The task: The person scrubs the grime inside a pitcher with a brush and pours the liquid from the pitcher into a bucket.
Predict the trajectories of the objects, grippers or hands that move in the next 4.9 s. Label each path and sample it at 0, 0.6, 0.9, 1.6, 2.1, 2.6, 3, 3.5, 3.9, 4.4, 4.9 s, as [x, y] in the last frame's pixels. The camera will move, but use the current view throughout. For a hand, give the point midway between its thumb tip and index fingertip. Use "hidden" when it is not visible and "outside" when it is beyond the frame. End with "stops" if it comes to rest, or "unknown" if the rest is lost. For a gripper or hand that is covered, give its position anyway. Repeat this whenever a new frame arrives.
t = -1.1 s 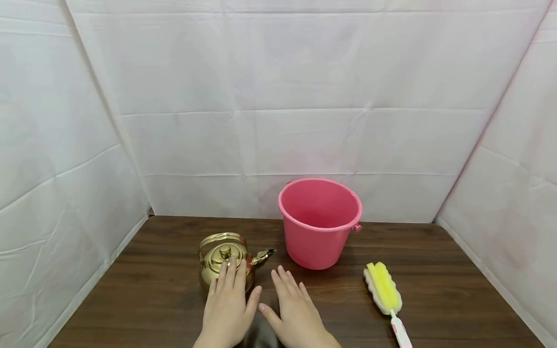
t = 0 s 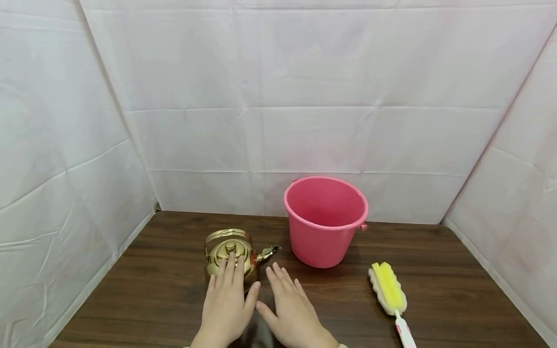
left hand: [254, 265] [248, 265] [244, 265] [229, 264] [221, 264] [217, 260] [215, 256] [214, 250] [213, 246] stops

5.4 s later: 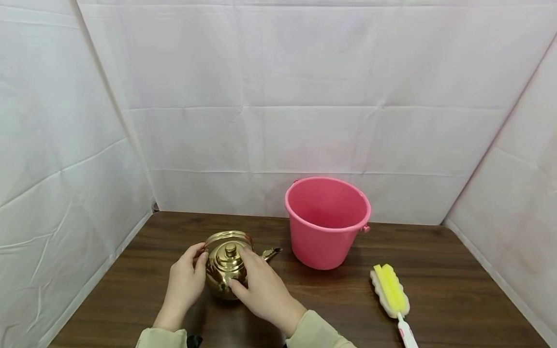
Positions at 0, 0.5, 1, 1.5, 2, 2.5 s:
right hand: [239, 260] [236, 256] [232, 253] [232, 250] stops

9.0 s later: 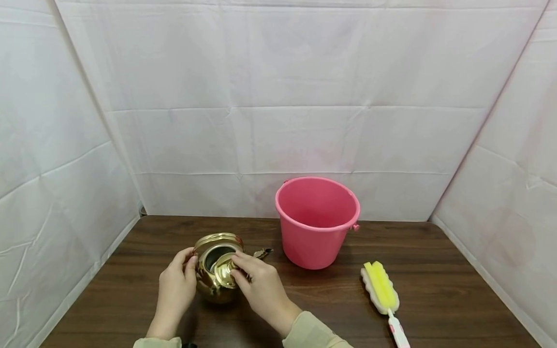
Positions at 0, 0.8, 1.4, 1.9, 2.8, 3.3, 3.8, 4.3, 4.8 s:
gold teapot lid: [228, 270] [232, 271] [237, 271] [242, 272] [253, 271] [258, 272] [264, 271] [270, 272] [275, 272]
right hand: [235, 260] [240, 261] [245, 262] [248, 263] [258, 261] [264, 262] [269, 262] [275, 263] [279, 263]

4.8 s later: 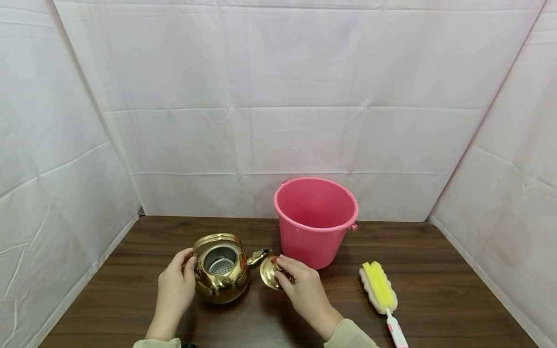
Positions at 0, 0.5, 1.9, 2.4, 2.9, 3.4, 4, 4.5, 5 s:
gold teapot lid: [274, 273] [278, 273] [299, 271] [303, 273] [308, 276] [315, 278] [320, 281] [320, 286] [321, 290]
right hand: [278, 263] [282, 264] [302, 261] [307, 261] [311, 264] [317, 267] [320, 270] [322, 275] [322, 279]

